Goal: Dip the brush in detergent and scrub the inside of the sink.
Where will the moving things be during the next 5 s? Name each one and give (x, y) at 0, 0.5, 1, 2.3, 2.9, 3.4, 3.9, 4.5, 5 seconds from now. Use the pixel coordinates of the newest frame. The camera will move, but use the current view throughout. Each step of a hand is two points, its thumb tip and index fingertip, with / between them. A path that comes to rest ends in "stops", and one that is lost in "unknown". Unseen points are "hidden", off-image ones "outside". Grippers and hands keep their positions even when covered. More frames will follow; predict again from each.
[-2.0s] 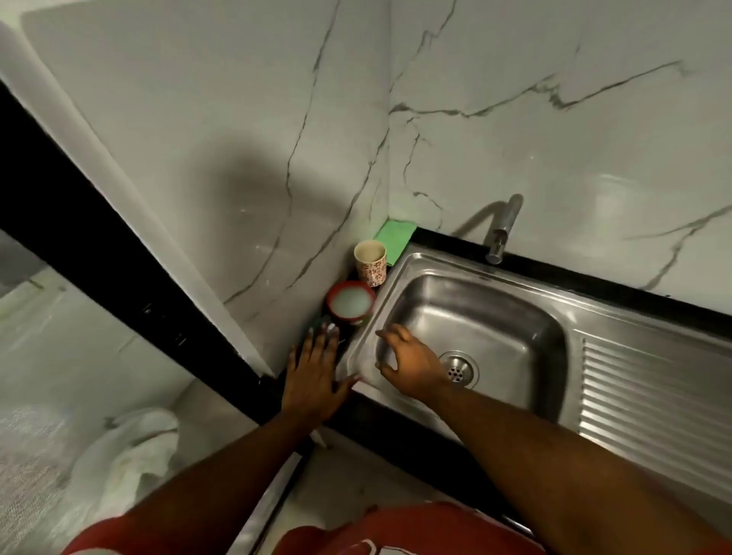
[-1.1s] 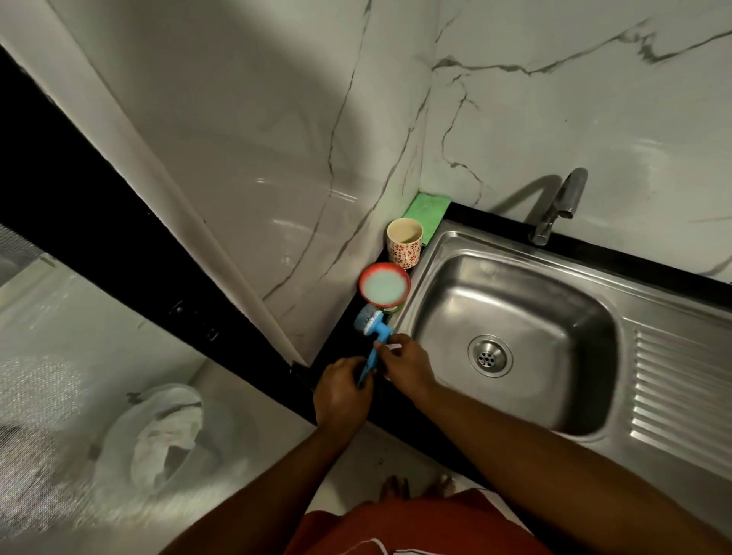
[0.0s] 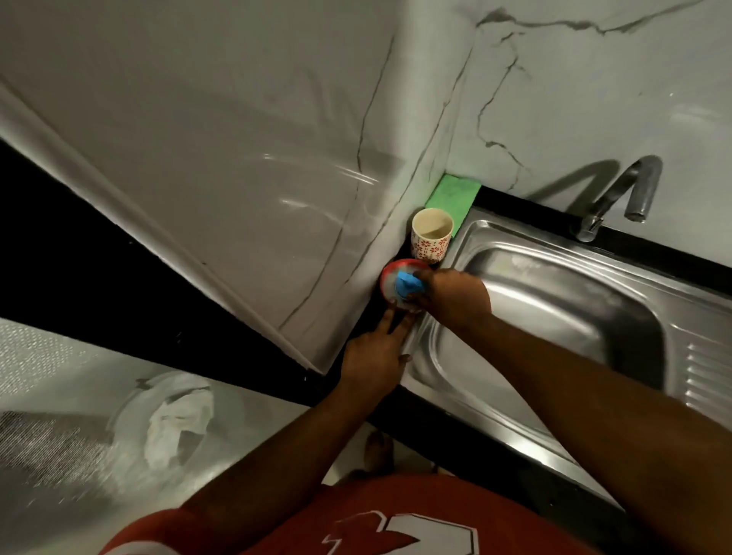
blue dish brush: (408, 284) (406, 278) (415, 270) (478, 319) (458, 364) (456, 359) (461, 367) (495, 391) (509, 392)
left hand: (411, 355)/(413, 308) (412, 352)/(411, 305) (425, 363)/(416, 319) (453, 345)/(453, 311) stops
right hand: (411, 294)/(418, 270) (404, 288)/(412, 264) (412, 278)/(423, 256) (482, 329)/(489, 321) (463, 373)/(468, 368) (455, 368)/(460, 369) (457, 379)/(467, 388) (494, 402)/(505, 414) (502, 401)/(521, 414)

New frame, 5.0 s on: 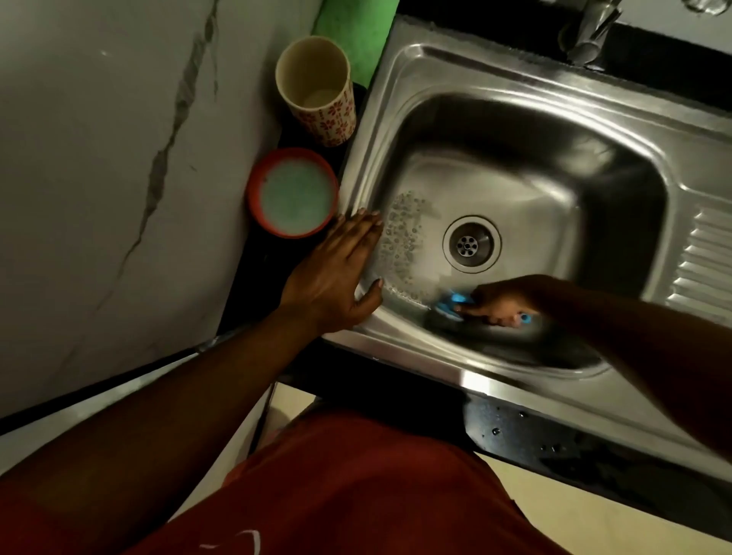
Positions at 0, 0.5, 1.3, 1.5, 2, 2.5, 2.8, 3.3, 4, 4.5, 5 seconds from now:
blue dish brush: (456, 306) (408, 290) (400, 203) (439, 158) (429, 159) (443, 159) (530, 187) (507, 201) (511, 204) (438, 274) (423, 287)
right hand: (451, 310)/(473, 321) (406, 297)/(415, 300) (415, 207)/(415, 189) (451, 173)/(461, 167) (449, 175)/(453, 174) (444, 174)/(459, 175) (532, 200)/(558, 206) (510, 214)/(526, 213) (513, 215)/(528, 215) (445, 284)/(447, 271) (429, 299)/(432, 282)

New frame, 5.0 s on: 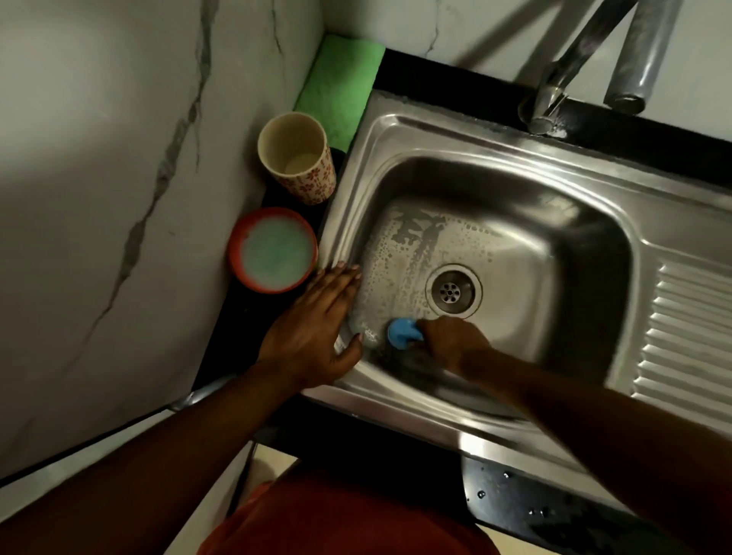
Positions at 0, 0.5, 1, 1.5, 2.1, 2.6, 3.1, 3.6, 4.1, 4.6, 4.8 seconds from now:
blue dish brush: (405, 333) (398, 324) (386, 311) (419, 338) (456, 332) (426, 333) (436, 227) (453, 227) (429, 224) (417, 245) (430, 314)
right hand: (411, 346)/(415, 328) (407, 335)/(409, 318) (399, 314)/(400, 302) (427, 344)/(430, 329) (465, 341)/(472, 333) (436, 343)/(442, 332) (443, 241)/(452, 237) (457, 242)/(470, 237) (436, 240)/(445, 236) (427, 256)/(435, 252) (439, 323)/(445, 315)

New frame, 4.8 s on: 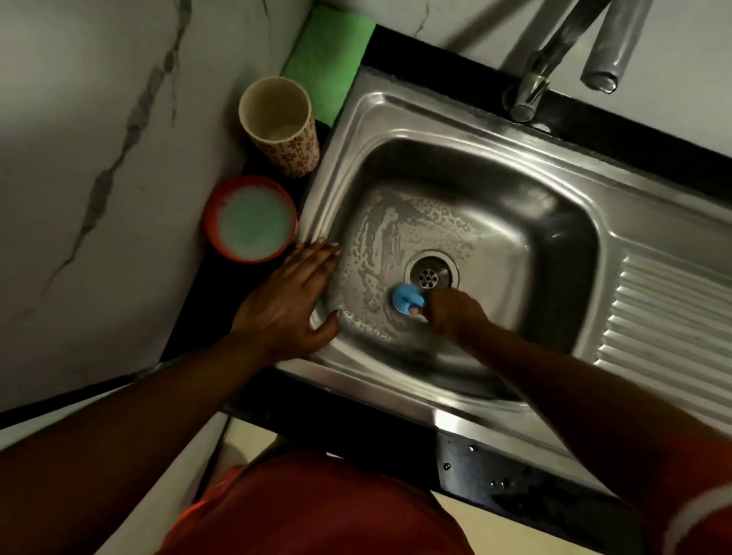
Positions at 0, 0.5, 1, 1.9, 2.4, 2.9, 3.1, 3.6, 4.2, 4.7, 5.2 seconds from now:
blue dish brush: (408, 299) (382, 323) (348, 301) (404, 217) (399, 200) (352, 267) (412, 195) (411, 256) (259, 224) (244, 217) (257, 203)
left hand: (338, 309)/(335, 250) (338, 309)/(333, 249) (338, 309)/(333, 250) (339, 310)/(334, 249) (338, 309)/(333, 249) (337, 312)/(333, 250) (338, 311)/(334, 249) (339, 314)/(336, 256) (265, 328)/(240, 267) (262, 330)/(243, 274) (266, 331)/(243, 267)
right hand: (416, 308)/(423, 301) (387, 336)/(395, 322) (360, 315)/(367, 307) (408, 231)/(419, 231) (407, 225)/(411, 214) (361, 272)/(363, 264) (422, 216)/(429, 209) (406, 268)/(415, 274) (263, 245)/(265, 187) (256, 231)/(254, 190) (260, 217)/(268, 158)

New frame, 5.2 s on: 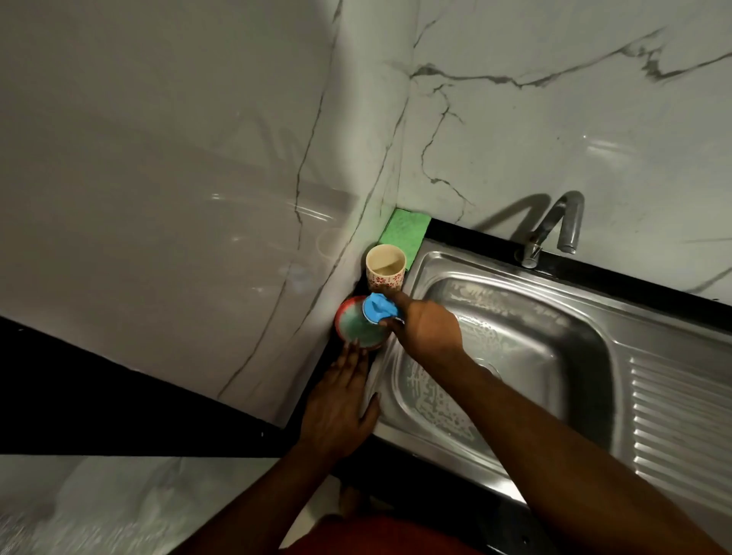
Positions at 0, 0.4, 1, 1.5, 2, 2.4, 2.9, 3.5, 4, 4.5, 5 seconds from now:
blue dish brush: (381, 309) (470, 343) (481, 426) (538, 393) (538, 401) (528, 448) (501, 337) (531, 444) (533, 441) (472, 431) (510, 397)
left hand: (379, 395)/(364, 350) (425, 416)/(422, 374) (441, 394)/(428, 356) (446, 394)/(430, 348) stops
right hand: (383, 317)/(389, 285) (467, 344)/(473, 350) (494, 428)/(500, 426) (554, 396)/(559, 391) (554, 401)/(556, 398) (552, 450)/(551, 444) (515, 335)/(521, 333) (546, 450)/(547, 447) (547, 440)/(554, 437) (485, 435)/(491, 432) (523, 400)/(532, 396)

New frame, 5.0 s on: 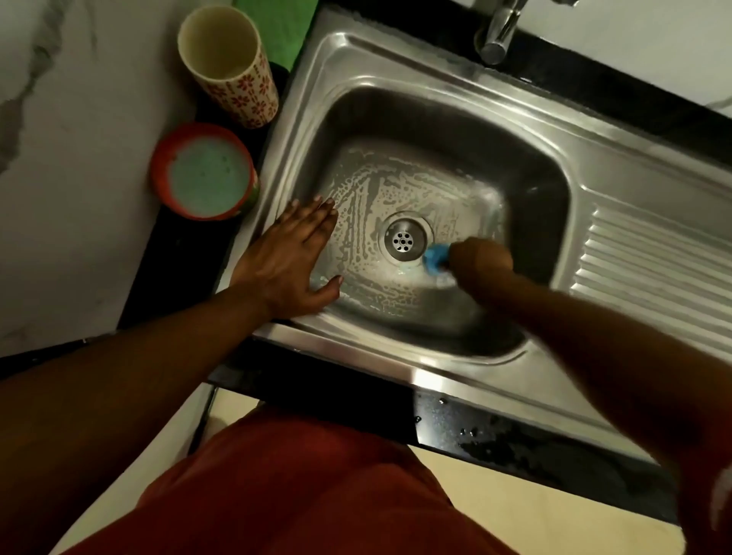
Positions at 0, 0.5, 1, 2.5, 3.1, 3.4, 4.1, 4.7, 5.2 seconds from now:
blue dish brush: (437, 259) (460, 233) (464, 221) (415, 166) (463, 298) (488, 210) (350, 286) (472, 231) (450, 243)
right hand: (451, 262)/(462, 256) (473, 236)/(488, 228) (476, 231)/(487, 226) (423, 174)/(430, 169) (478, 299)/(483, 286) (512, 210)/(522, 199) (362, 293)/(370, 286) (488, 238)/(501, 229) (458, 253)/(468, 248)

